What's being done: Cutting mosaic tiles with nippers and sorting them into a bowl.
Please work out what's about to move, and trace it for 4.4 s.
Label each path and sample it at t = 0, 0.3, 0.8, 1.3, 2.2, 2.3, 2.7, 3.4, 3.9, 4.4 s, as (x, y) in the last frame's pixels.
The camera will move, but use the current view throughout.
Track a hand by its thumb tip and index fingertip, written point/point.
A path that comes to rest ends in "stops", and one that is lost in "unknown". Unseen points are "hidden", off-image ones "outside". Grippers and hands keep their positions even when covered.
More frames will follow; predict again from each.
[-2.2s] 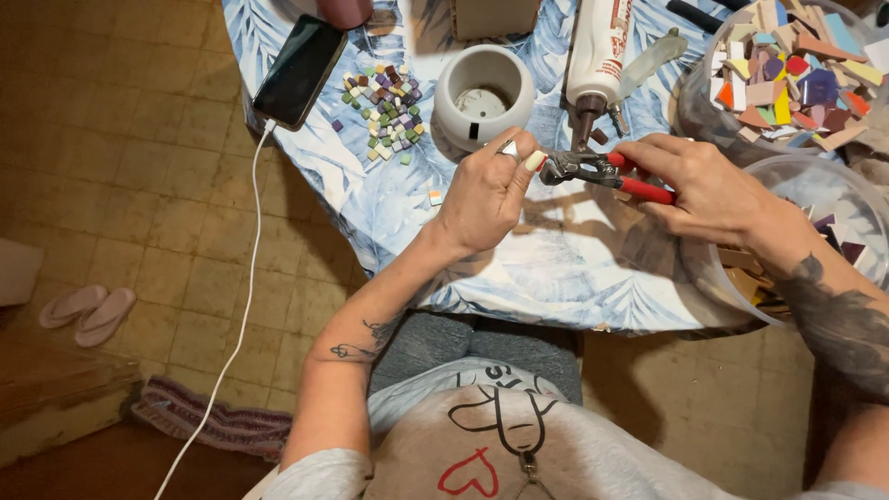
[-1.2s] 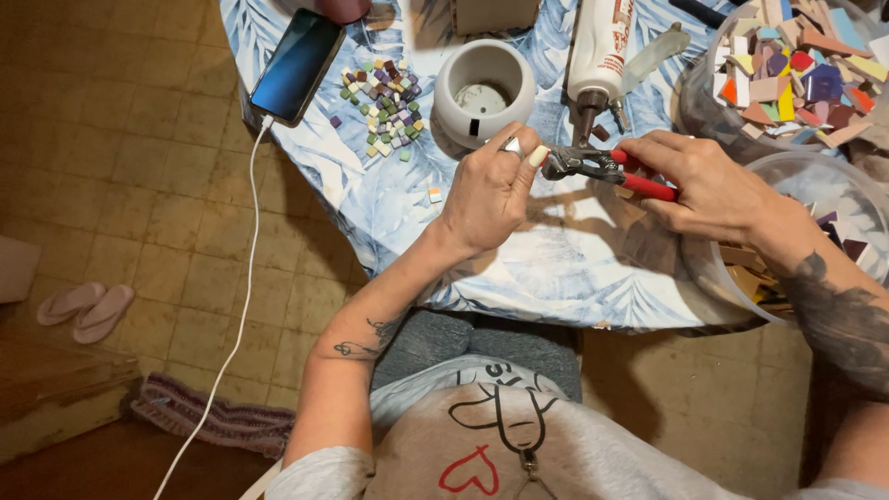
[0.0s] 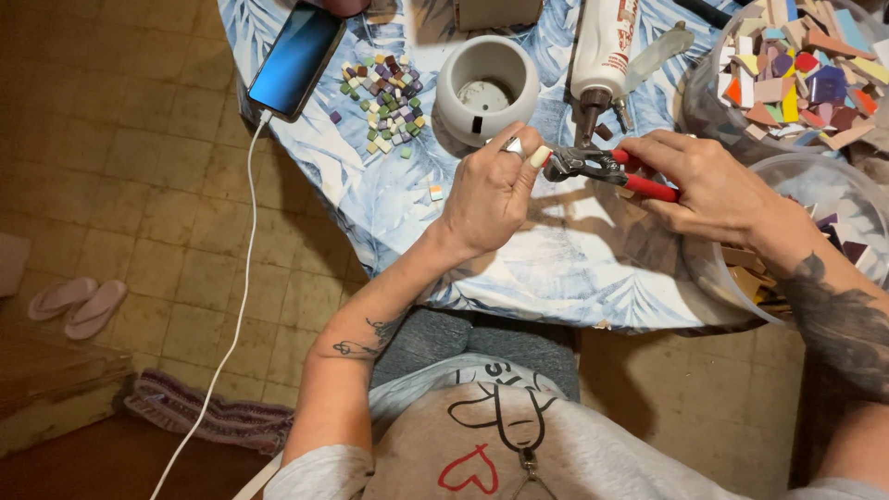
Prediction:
red-handled tile nippers: (614, 169) (612, 171) (613, 171) (612, 172) (601, 174) stops
left hand: (540, 153)/(516, 185) (538, 155)/(516, 183) (541, 154)/(516, 186) (538, 158)/(514, 192) (520, 165)/(499, 199) (521, 166)/(497, 196) (518, 166)/(499, 195) (516, 170)/(500, 198) (518, 171)/(500, 202) (516, 174)/(494, 205)
right hand: (629, 194)/(617, 149) (628, 197)/(618, 153) (628, 195)/(616, 152) (635, 195)/(619, 156) (626, 203)/(598, 150) (627, 203)/(596, 153) (628, 203)/(598, 150) (636, 208)/(594, 157) (631, 206)/(602, 166) (635, 208)/(602, 169)

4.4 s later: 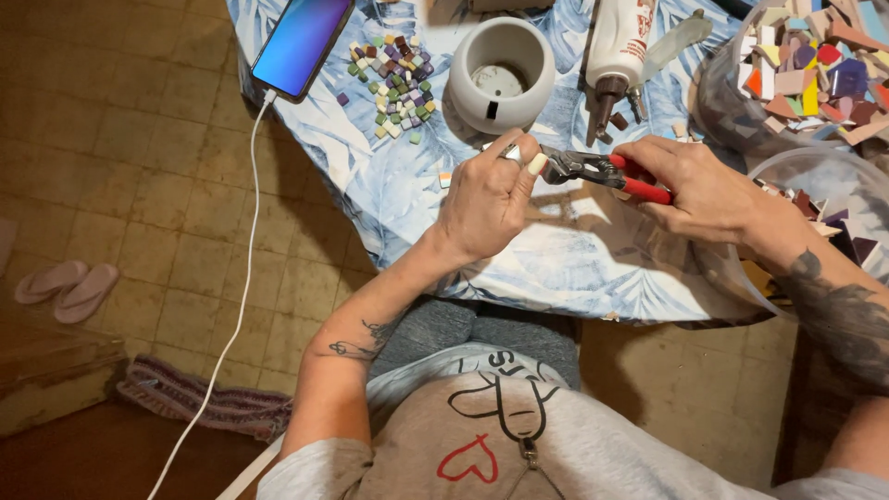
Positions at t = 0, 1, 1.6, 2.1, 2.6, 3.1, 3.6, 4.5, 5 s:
red-handled tile nippers: (611, 171) (612, 169) (611, 169) (610, 173) (610, 176) (613, 171) (609, 162) (610, 156) (626, 148)
small bright red tile: (544, 164) (546, 160) hidden hidden hidden hidden (536, 167) (532, 169) (450, 157)
left hand: (538, 163)/(512, 194) (540, 155)/(516, 184) (539, 158)/(516, 189) (536, 163)/(510, 197) (535, 166)/(507, 199) (540, 161)/(518, 188) (526, 165)/(520, 184) (531, 195)/(521, 186) (434, 158)/(427, 173)
right hand: (651, 201)/(618, 161) (648, 196)/(612, 150) (639, 194)/(614, 158) (645, 199)/(614, 164) (649, 203)/(615, 162) (642, 199)/(620, 156) (650, 192)/(617, 140) (640, 188)/(617, 136) (640, 181)/(627, 134)

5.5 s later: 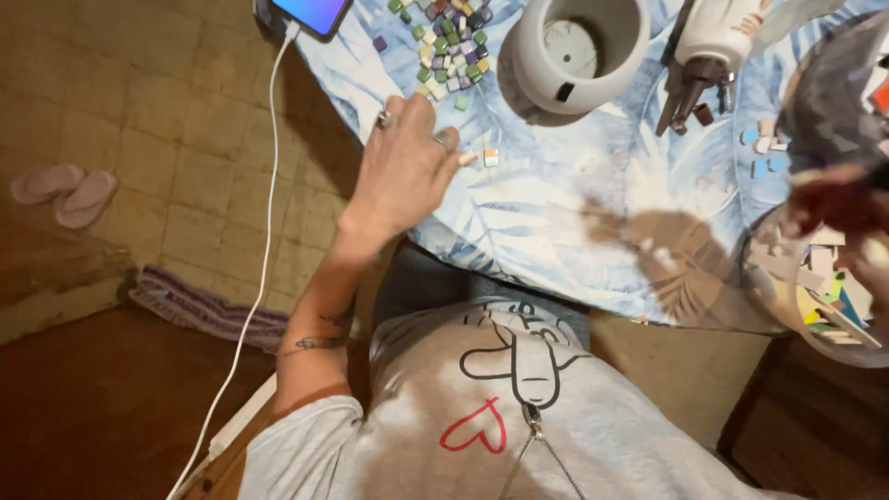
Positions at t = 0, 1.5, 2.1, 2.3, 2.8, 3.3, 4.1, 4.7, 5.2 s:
red-handled tile nippers: (854, 187) outside (592, 279) (593, 210) (578, 158) (569, 159) stops
clear plastic bowl partly filled with tile scraps: (833, 278) (833, 278) (833, 278) (833, 278) (729, 235) (732, 247) (742, 255) (741, 256) (750, 256)
left hand: (465, 150)/(437, 158) outside (782, 330)/(759, 264) (692, 252)/(700, 190) (642, 204)/(653, 138) (672, 257)/(694, 185) (665, 292)/(695, 211) stops
right hand: (810, 258)/(802, 219) outside/(878, 480) (762, 383)/(821, 322) (814, 312)/(863, 321) (700, 302)/(688, 304) (679, 315)/(661, 311) (678, 268)/(692, 233) (712, 304)/(725, 277) (754, 264)/(773, 262)

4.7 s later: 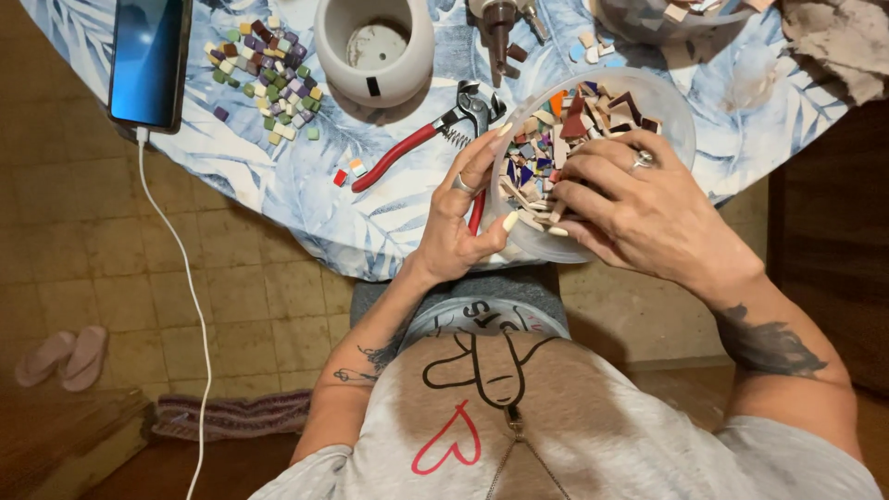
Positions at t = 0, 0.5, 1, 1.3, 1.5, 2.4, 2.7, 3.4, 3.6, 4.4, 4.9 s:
left hand: (510, 220)/(501, 140) (508, 219)/(499, 141) (509, 214)/(498, 139) (506, 218)/(497, 140) (506, 218)/(495, 141) (509, 214)/(496, 140) (508, 216)/(493, 143) (503, 219)/(492, 138) (503, 220)/(494, 136) (508, 231)/(511, 196) (497, 223)/(491, 220)
right hand: (556, 218)/(556, 189) (570, 168)/(582, 159) (539, 185)/(535, 153) (546, 183)/(561, 163) (541, 180)/(554, 166) (578, 160)/(588, 158) (577, 166)/(581, 161) (575, 170)/(596, 141) (573, 170)/(598, 139) (365, 211)/(361, 198) (322, 164)/(335, 156)

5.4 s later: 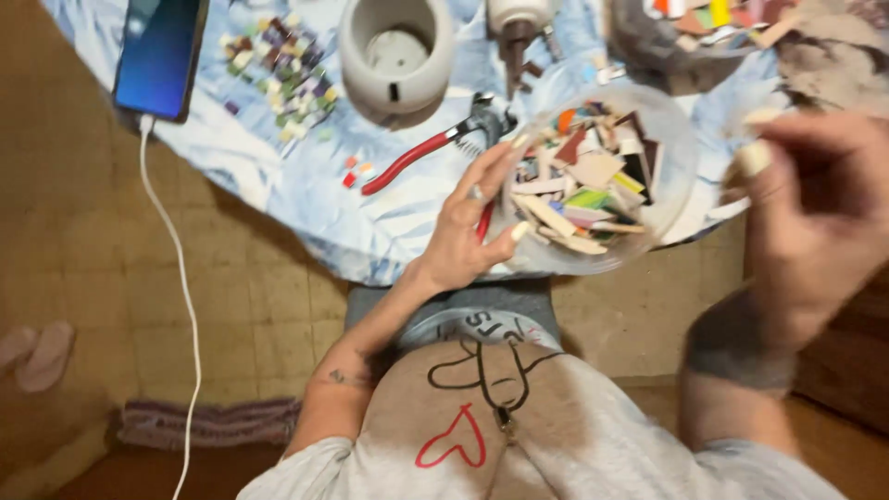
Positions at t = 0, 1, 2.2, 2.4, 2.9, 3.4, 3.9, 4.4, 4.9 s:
clear plastic bowl partly filled with tile scraps: (596, 175) (599, 180) (598, 179) (600, 179) (595, 190) (609, 168) stops
left hand: (522, 229)/(518, 154) (528, 227)/(523, 142) (523, 228)/(519, 150) (526, 227)/(523, 151) (526, 234)/(523, 157) (542, 215)/(552, 203) (537, 219)/(540, 146) stops
right hand: (755, 139)/(774, 129) (570, 144)/(569, 133) (577, 234)/(566, 202) (594, 246)/(588, 227) (684, 183)/(678, 176) (678, 69)/(681, 82) (770, 120)/(798, 102) (672, 141)/(680, 128) (562, 135)/(573, 123)

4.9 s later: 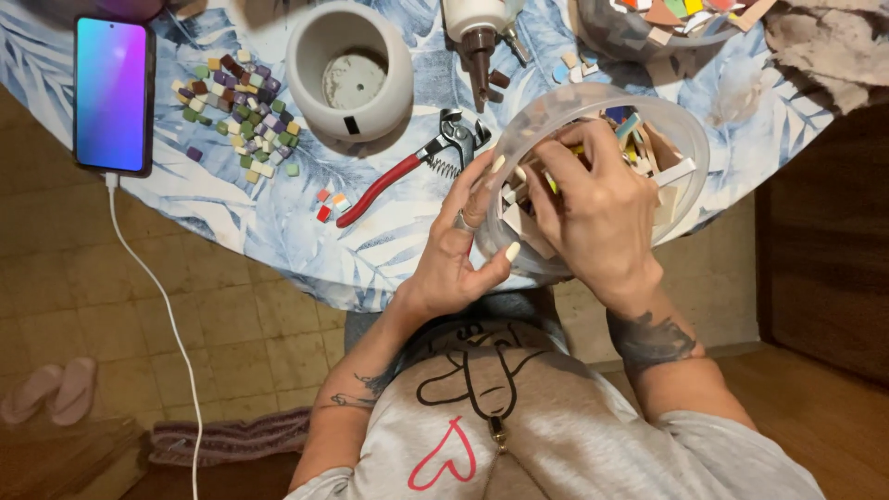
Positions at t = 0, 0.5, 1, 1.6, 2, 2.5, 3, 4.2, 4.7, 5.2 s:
clear plastic bowl partly filled with tile scraps: (592, 181) (592, 176) (641, 180) (645, 167) stops
small white and red patterned tile: hidden hidden hidden hidden hidden (472, 240) (324, 243) (299, 207) stops
small tan tile shard: hidden hidden hidden hidden hidden (480, 231) (430, 263) (799, 149) hidden hidden
left hand: (518, 247)/(503, 175) (515, 252)/(507, 168) (573, 259)/(559, 166) (577, 221)/(566, 143) (538, 252)/(522, 179) (471, 269)/(460, 231) (328, 248)/(307, 245) (455, 212)/(472, 219) (457, 214)/(488, 210) (435, 249)/(456, 243)
right hand: (530, 162)/(540, 150) (530, 154)/(535, 150) (587, 162)/(583, 153) (669, 163)/(659, 155) (606, 188)/(609, 169) (484, 244)/(500, 211) (437, 269)/(442, 236) (809, 151)/(831, 145) (636, 134)/(667, 130) (635, 127)/(632, 122)

